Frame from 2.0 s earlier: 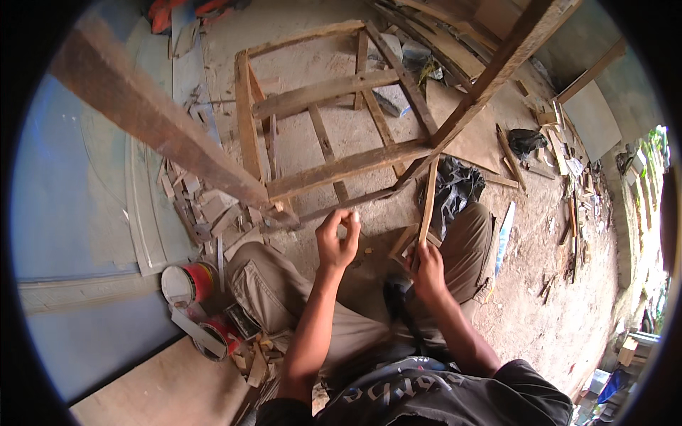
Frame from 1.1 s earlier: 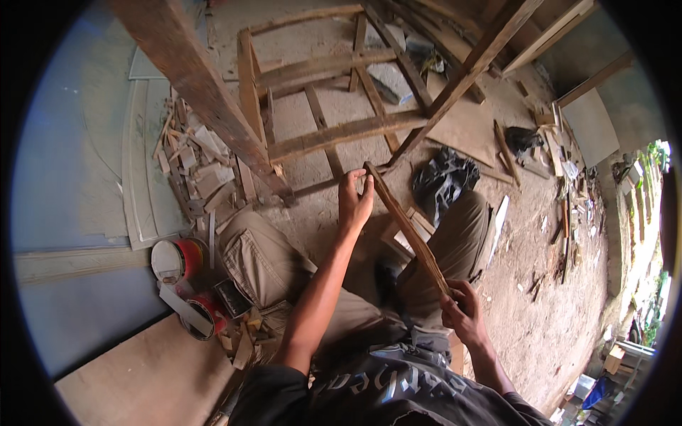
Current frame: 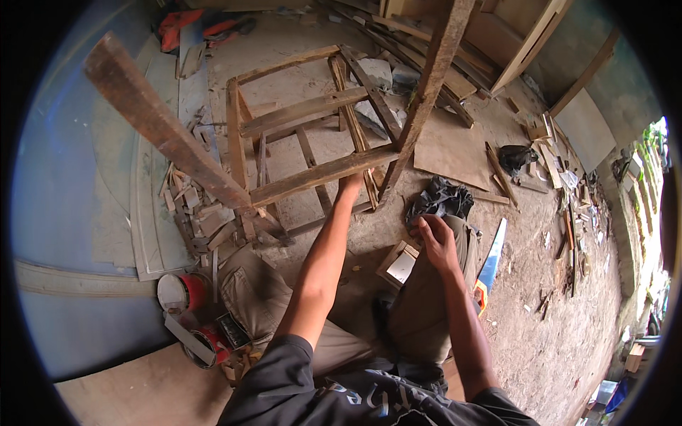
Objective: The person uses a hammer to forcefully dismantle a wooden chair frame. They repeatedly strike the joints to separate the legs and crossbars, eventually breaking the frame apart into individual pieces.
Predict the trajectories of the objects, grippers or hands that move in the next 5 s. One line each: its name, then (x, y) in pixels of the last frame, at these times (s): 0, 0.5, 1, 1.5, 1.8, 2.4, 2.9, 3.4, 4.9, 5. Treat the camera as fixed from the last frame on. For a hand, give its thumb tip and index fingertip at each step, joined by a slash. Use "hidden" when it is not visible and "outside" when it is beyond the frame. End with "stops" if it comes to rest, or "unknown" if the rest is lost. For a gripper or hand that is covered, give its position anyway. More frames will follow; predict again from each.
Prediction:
wooden chair frame: (314, 149) (314, 149) (314, 149) (306, 152) (315, 149) (303, 154) stops
light brown wooden slat: (355, 130) (333, 129) (339, 129) (339, 129) (349, 132) (339, 134) (334, 137) (346, 219) (497, 208) (478, 199)
left hand: (356, 155)/(355, 153) (351, 157)/(346, 154) (355, 157)/(350, 153) (360, 156)/(353, 152) (344, 162)/(342, 155) (351, 163)/(341, 154) (342, 171)/(341, 167) (333, 258)/(334, 250) (241, 241)/(239, 235) (180, 224)/(159, 216)
right hand: (411, 222)/(410, 219) (387, 220)/(386, 219) (386, 221)/(386, 221) (396, 149)/(403, 133) (387, 154)/(382, 147) (389, 155)/(385, 145) (372, 157)/(373, 149) (364, 222)/(361, 230) (527, 221)/(511, 223) (493, 198)/(480, 203)

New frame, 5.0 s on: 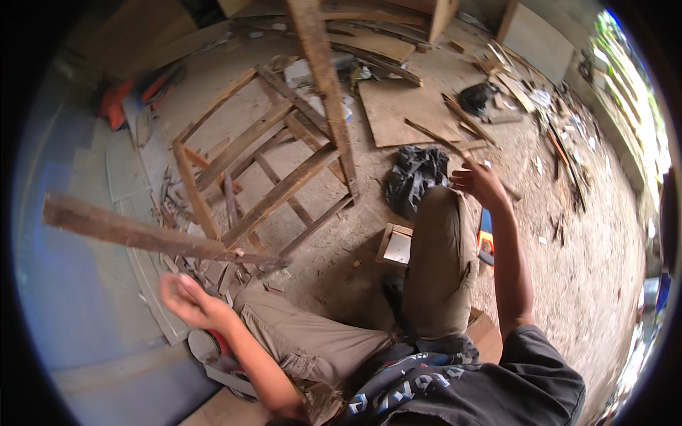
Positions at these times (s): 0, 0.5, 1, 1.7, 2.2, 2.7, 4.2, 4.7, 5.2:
wooden chair frame: (266, 181) (261, 181) (274, 162) (272, 177) (253, 157) (241, 156) (280, 164) stops
light brown wooden slat: (460, 154) hidden hidden hidden (471, 116) stops
left hand: (184, 275)/(166, 274) (141, 194)/(150, 206) (158, 186)/(154, 188) (159, 229)/(157, 235) (144, 239)/(138, 233) (140, 234)/(130, 222) (194, 102)/(194, 103) outside (550, 76)/(524, 66)
right hand: (469, 151)/(461, 159) (322, 42)/(321, 45) (328, 31)/(333, 48) (341, 78)/(347, 82) (330, 69)/(346, 55) (276, 18)/outside (500, 281)/(517, 262) (625, 285)/(612, 288) (633, 187)/(626, 189)

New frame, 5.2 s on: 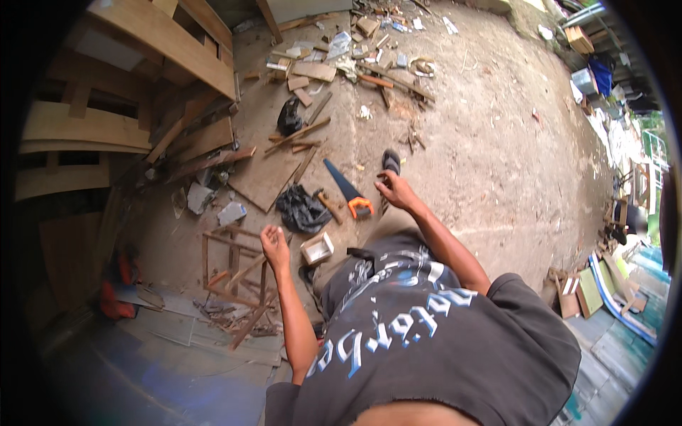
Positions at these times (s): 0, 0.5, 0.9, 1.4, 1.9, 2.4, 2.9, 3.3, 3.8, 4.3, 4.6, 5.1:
long dark wooden plank: (397, 81) (397, 81) (397, 81) (397, 81) (388, 82) (384, 117) (364, 207) (340, 214) (338, 216) (330, 222) (331, 228) (333, 229)
left hand: (281, 228)/(273, 224) (382, 126)/(378, 123) (371, 133)/(368, 134) (376, 137)/(374, 139) (375, 165)/(375, 169) (368, 166)/(370, 168) (347, 236)/(350, 235) (311, 247)/(313, 246) (316, 235)/(312, 232) (322, 241)/(315, 238) (325, 249)/(318, 245) (322, 255)/(314, 251)
right hand: (378, 185)/(382, 178) (421, 142)/(423, 143) (399, 153)/(403, 154) (401, 110)/(404, 103) (405, 100)/(407, 96) (390, 121)/(386, 129) (369, 208)/(375, 215) (342, 214)/(348, 217) (329, 213)/(333, 215) (322, 221)/(327, 223) (323, 227)/(326, 228) (315, 235)/(316, 234)

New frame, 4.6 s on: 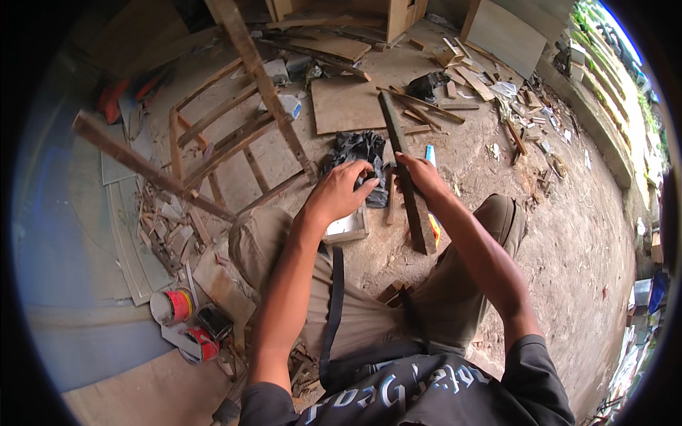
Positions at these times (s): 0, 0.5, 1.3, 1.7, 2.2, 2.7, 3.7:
long dark wooden plank: (407, 174) (428, 153) (375, 124) (367, 146) (321, 176) (319, 182) (300, 177)
left hand: (379, 180)/(370, 168) (371, 172)/(359, 161) (310, 184)/(297, 178) (274, 200)/(265, 200) (326, 217)/(318, 213) (277, 232)/(269, 215) (238, 212)/(245, 211)
right hand: (402, 156)/(397, 169) (403, 118)/(399, 129) (372, 126)/(377, 129) (372, 161)/(377, 160) (326, 171)/(329, 182) (345, 144)/(336, 154) (329, 148)/(323, 155)

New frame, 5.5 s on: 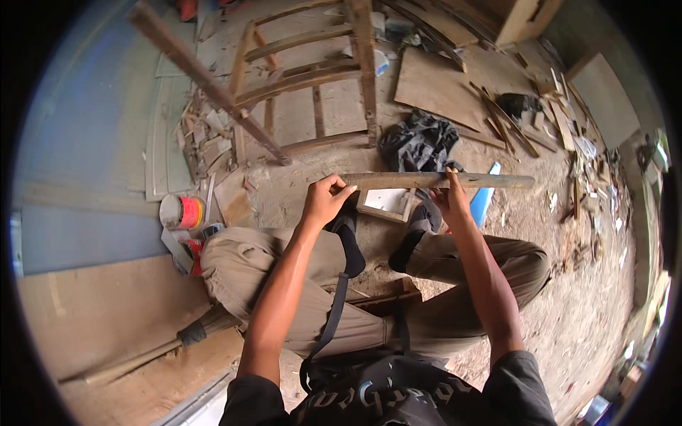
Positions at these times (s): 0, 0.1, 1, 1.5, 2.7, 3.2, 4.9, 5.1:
light brown wooden slat: (505, 119) (505, 119) (505, 119) (505, 119) (505, 119) (505, 119) (478, 140) (472, 150)
long dark wooden plank: (437, 180) (442, 182) (497, 192) (491, 173) stops
short brown wooden stick: hidden hidden (500, 121) (500, 121) (500, 121) (499, 117) (483, 134) (483, 134)
left hand: (353, 186)/(344, 190) (358, 188)/(348, 191) (354, 196)/(353, 185) (354, 198)/(352, 189) (406, 194)/(394, 175) stops
right hand: (450, 172)/(445, 179) (451, 174)/(446, 179) (481, 196)/(485, 204) (450, 187)/(458, 189) (445, 188)/(453, 183) (501, 141)/(508, 138) (464, 143)/(464, 137) (465, 155)/(465, 139)

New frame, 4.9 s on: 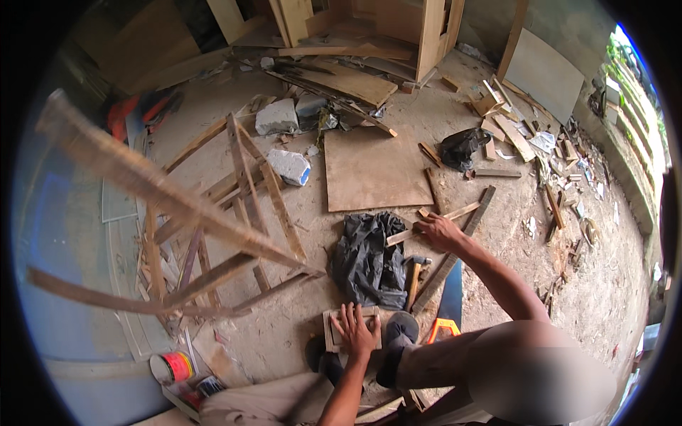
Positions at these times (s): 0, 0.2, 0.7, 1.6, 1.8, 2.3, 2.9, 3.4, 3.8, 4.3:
wooden chair frame: (218, 234) (218, 234) (218, 234) (218, 234) (218, 234) (218, 234) (218, 234) (220, 224) (224, 218) (222, 211)
light brown wooden slat: (435, 224) (429, 262) (420, 310) (333, 306) (333, 303) (326, 304) (375, 281) (408, 276) (491, 279) (581, 328)
left hand: (378, 318)/(358, 306) (380, 314)/(360, 301) (405, 337)/(410, 318) (344, 328)/(348, 316) (352, 332)/(350, 318) (348, 324)/(338, 310) (253, 242)/(220, 220) (287, 239)/(254, 227) (290, 229)/(259, 215) (275, 235)/(253, 209)
right hand: (420, 235)/(418, 227) (422, 271)/(417, 252) (421, 320)/(413, 297) (359, 369)/(365, 356) (365, 361)/(370, 354) (360, 370)/(370, 354) (385, 339)/(388, 326) (412, 321)/(415, 320) (478, 335)/(471, 334) (520, 389)/(532, 359)

